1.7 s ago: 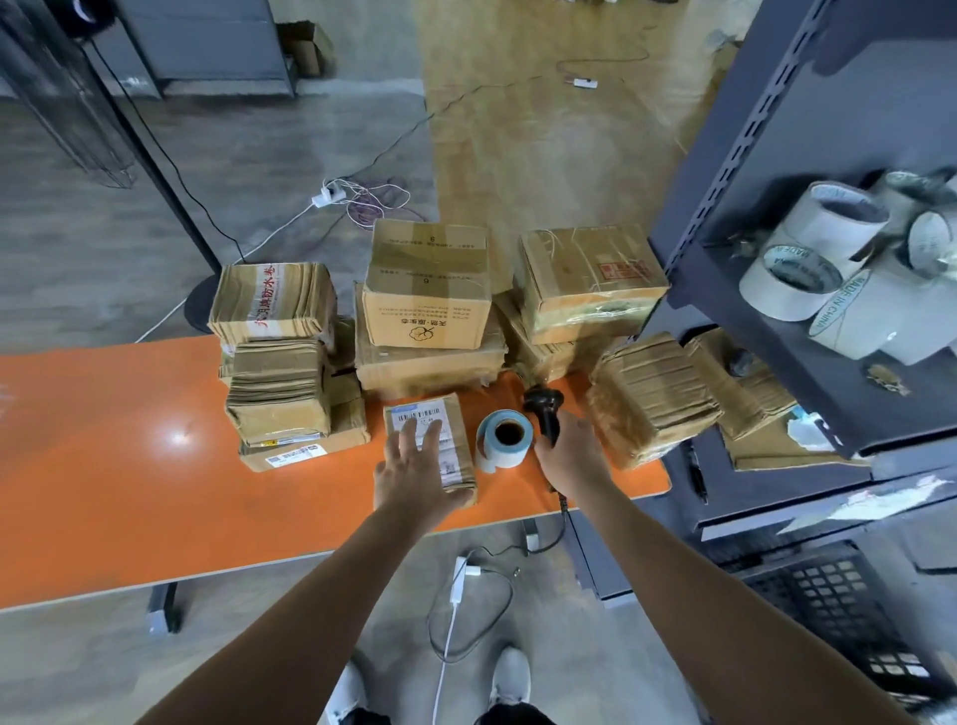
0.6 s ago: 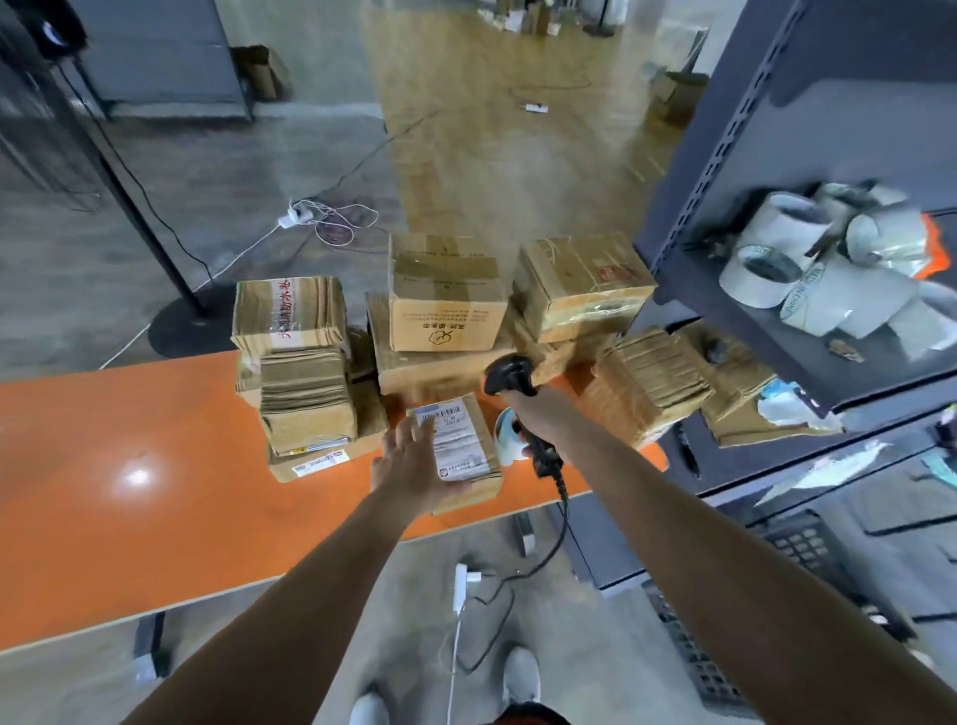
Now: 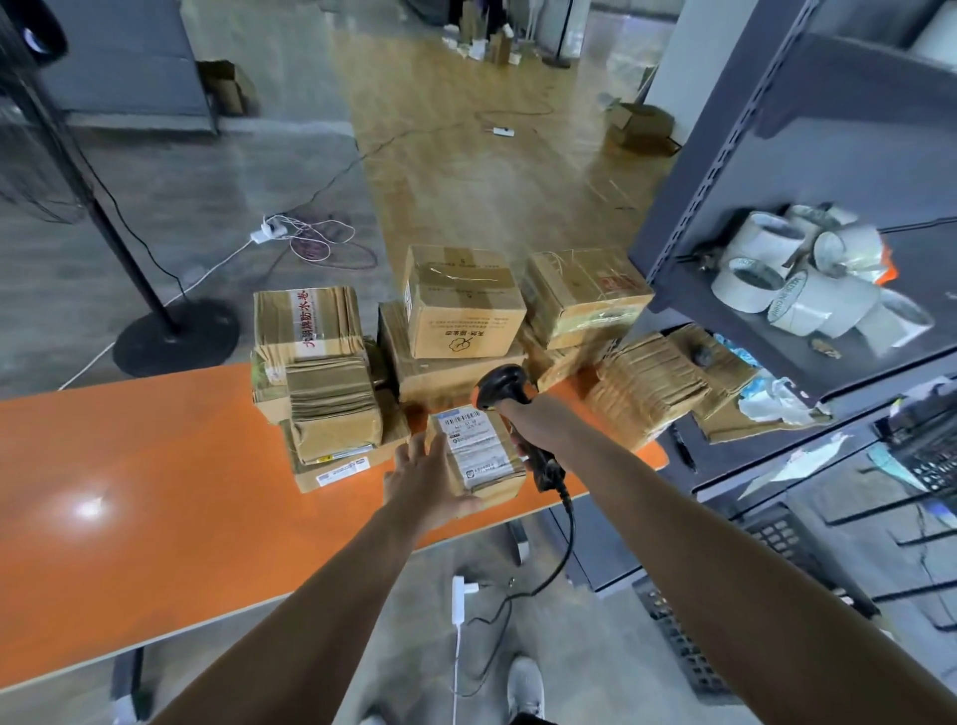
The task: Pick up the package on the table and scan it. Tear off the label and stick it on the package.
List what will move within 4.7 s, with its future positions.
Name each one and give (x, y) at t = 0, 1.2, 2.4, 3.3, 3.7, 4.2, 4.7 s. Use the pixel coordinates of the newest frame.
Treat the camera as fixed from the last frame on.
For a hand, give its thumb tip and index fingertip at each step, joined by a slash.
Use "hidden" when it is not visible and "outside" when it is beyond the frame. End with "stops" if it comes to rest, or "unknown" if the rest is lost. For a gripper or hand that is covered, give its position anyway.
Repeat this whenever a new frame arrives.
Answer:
flat cardboard package with shipping label: (477, 454) (479, 452) (495, 442) (504, 443) stops
black barcode scanner: (520, 419) (536, 420) (615, 381) (645, 385) (632, 407) stops
blue label roll: (520, 441) (520, 441) (520, 441) (520, 441) (510, 435) (527, 415) (517, 379)
left hand: (481, 506)/(441, 429) (487, 502)/(447, 428) (514, 472)/(469, 411) (558, 464)/(510, 415) (547, 464)/(493, 417) (519, 434)/(506, 433) (530, 377)/(522, 382)
right hand: (502, 411)/(508, 433) (509, 422)/(516, 442) (536, 401)/(542, 422) (571, 416)/(569, 415) (519, 446)/(519, 423) (550, 408)/(545, 385) (543, 376)/(543, 338)

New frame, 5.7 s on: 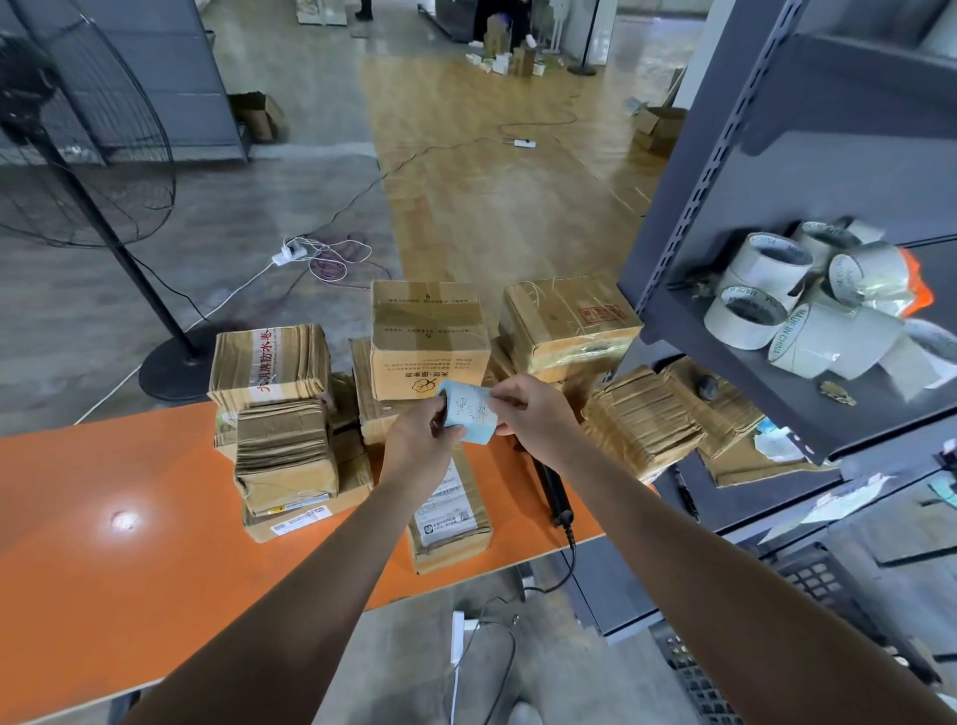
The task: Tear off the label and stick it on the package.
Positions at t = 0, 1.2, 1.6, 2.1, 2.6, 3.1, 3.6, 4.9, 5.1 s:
blue label roll: (468, 413) (475, 428) (485, 435) (504, 457) (496, 496) (500, 495) stops
white sticker label: hidden (472, 416) (485, 419) (472, 431) (455, 486) (446, 500) (443, 508) (441, 514) (441, 516)
left hand: (457, 422)/(450, 396) (455, 424)/(458, 391) (458, 406)/(465, 409) (445, 432)/(451, 431) (428, 504)/(439, 500) (424, 514)/(429, 518) (417, 515)/(422, 524) (432, 523)/(403, 524) (431, 539)/(403, 522)
right hand: (493, 399)/(494, 396) (499, 409)/(497, 416) (522, 391)/(514, 383) (516, 430)/(523, 421) (493, 490)/(498, 477) (461, 482)/(464, 486) (462, 488)/(462, 499) (450, 517)/(471, 490) (457, 528)/(468, 482)

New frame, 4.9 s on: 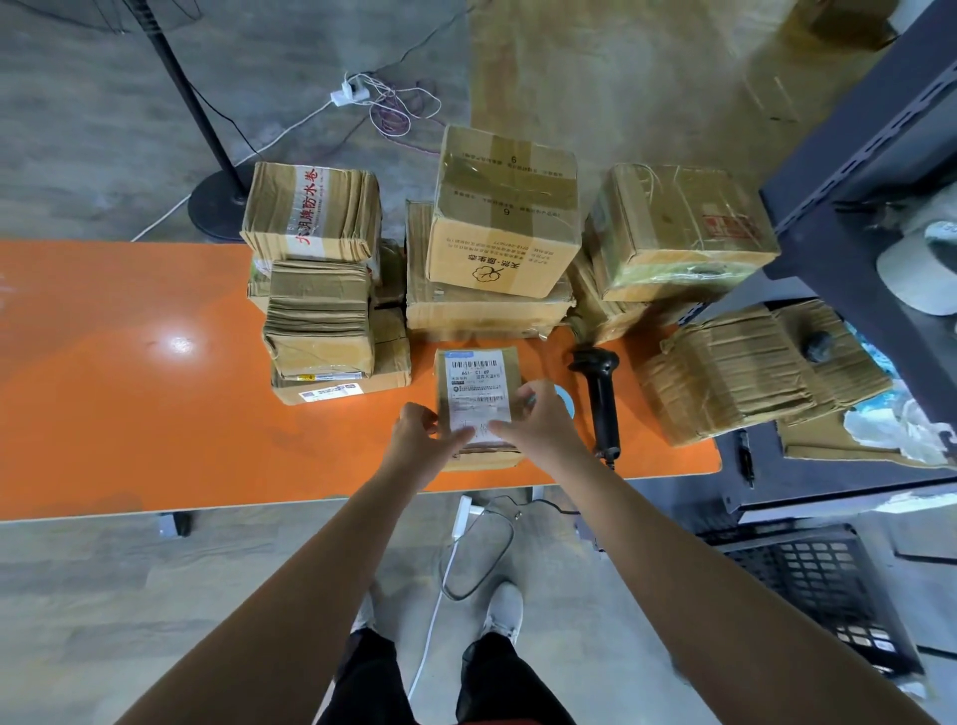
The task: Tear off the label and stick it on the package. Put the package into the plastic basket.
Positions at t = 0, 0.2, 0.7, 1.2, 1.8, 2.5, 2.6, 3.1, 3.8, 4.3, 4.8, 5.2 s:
flat cardboard package with shipping label: (478, 407) (478, 406) (476, 372) (589, 416) outside outside outside outside (867, 619) (758, 582) (729, 572) (741, 579)
white sticker label: (478, 420) (478, 422) (482, 387) (592, 434) outside outside outside outside (865, 625) (764, 586) (738, 569) (814, 606)
left hand: (467, 427)/(436, 421) (463, 443)/(436, 418) (493, 431)/(459, 379) (582, 451)/(531, 346) outside/(782, 588) outside outside outside/(955, 606) (885, 652)/(826, 633) (775, 606)/(733, 587) (748, 601)/(711, 562) (843, 629)/(796, 577)
right hand: (488, 426)/(516, 402) (493, 439)/(515, 393) (503, 377)/(515, 352) (625, 420)/(647, 412) outside outside outside outside (883, 619)/(878, 611) (766, 574)/(764, 567) (734, 552)/(734, 551) (836, 577)/(830, 559)

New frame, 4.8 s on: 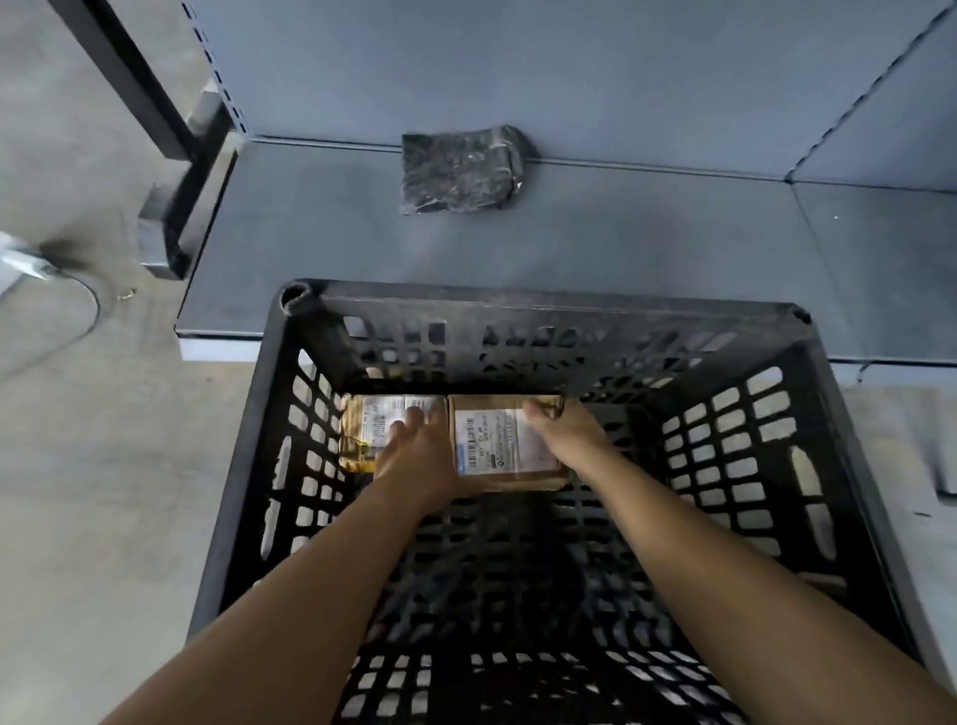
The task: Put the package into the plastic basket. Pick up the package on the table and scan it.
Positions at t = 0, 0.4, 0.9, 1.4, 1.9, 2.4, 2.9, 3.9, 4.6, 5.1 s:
left hand: (491, 487)/(436, 394) (504, 445)/(358, 205) unknown
right hand: (522, 398)/(544, 412) (588, 262)/(637, 275) unknown

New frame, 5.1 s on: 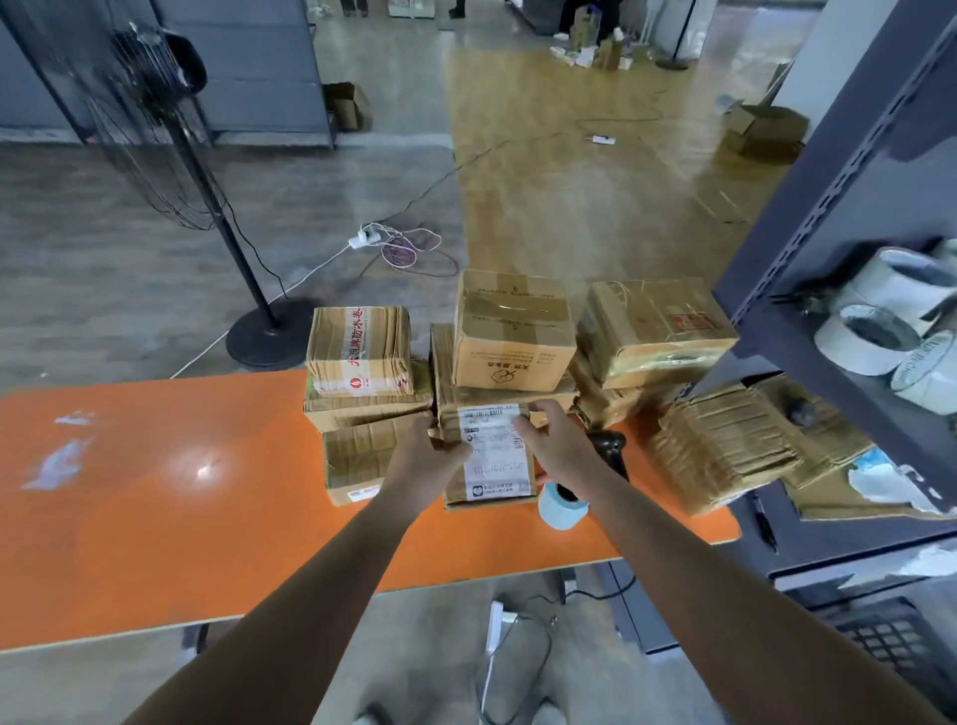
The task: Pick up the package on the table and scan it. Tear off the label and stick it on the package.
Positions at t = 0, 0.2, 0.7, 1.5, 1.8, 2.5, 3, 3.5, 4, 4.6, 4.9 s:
black barcode scanner: (610, 453) (610, 453) (610, 453) (614, 469) (587, 452) (527, 477) (593, 478) (612, 470) (618, 509) stops
blue label roll: (564, 504) (564, 504) (564, 504) (564, 504) (564, 504) (564, 504) (564, 504) (564, 504) (566, 496) (562, 480) (556, 452)
small ribbed cardboard package: (490, 453) (491, 478) (501, 487) (513, 483) (497, 493) (489, 498) (500, 491) (511, 500) stops
left hand: (469, 446)/(450, 431) (493, 493)/(456, 452) (523, 489)/(470, 428) (552, 490)/(495, 428) (520, 508)/(458, 438) (494, 536)/(447, 458) (527, 522)/(474, 451) (553, 502)/(497, 444) (546, 494)/(497, 442) (527, 493)/(500, 458) (546, 440)/(535, 457)
right hand: (515, 418)/(522, 411) (512, 439)/(520, 438) (549, 447)/(552, 429) (597, 461)/(608, 469) (567, 446)/(576, 455) (512, 463)/(515, 479) (574, 467)/(581, 478) (593, 475)/(599, 477) (575, 469)/(576, 465) (571, 478)/(584, 492) (572, 460)/(568, 450)

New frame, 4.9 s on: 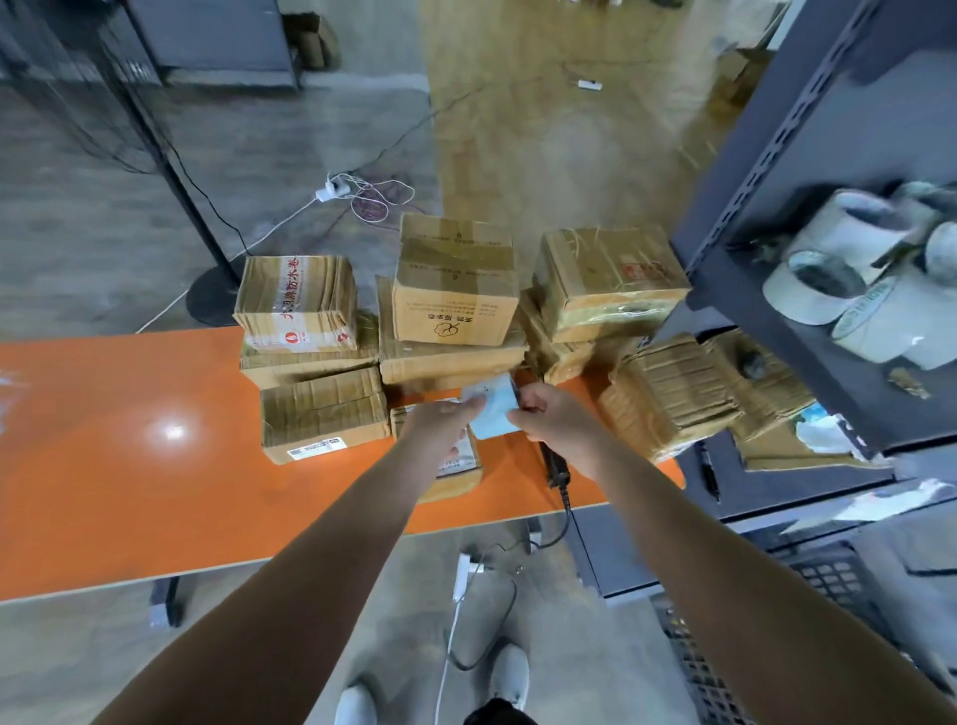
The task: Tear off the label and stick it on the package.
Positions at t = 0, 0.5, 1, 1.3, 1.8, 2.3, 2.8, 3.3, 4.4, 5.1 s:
blue label roll: (492, 407) (475, 390) (472, 390) (479, 391) (486, 405) (493, 422) (507, 439) (502, 452) (521, 447) hidden
white sticker label: hidden hidden hidden hidden (485, 388) (495, 398) (498, 403) (465, 428) (434, 445) (438, 453)
left hand: (481, 394)/(471, 412) (478, 411)/(464, 402) (469, 412)/(461, 398) (474, 408)/(465, 390) (482, 405)/(462, 359) (471, 386)/(475, 387) (471, 394)/(474, 394) (440, 441)/(448, 434) (413, 448)/(403, 442) (416, 449)/(388, 449)
right hand: (508, 414)/(505, 404) (495, 385)/(489, 358) (500, 375)/(498, 366) (508, 373)/(506, 368) (517, 381)/(509, 386) (536, 380)/(522, 376) (527, 410)/(539, 403) (500, 437)/(508, 426) (455, 434)/(461, 450) (442, 441)/(470, 423)

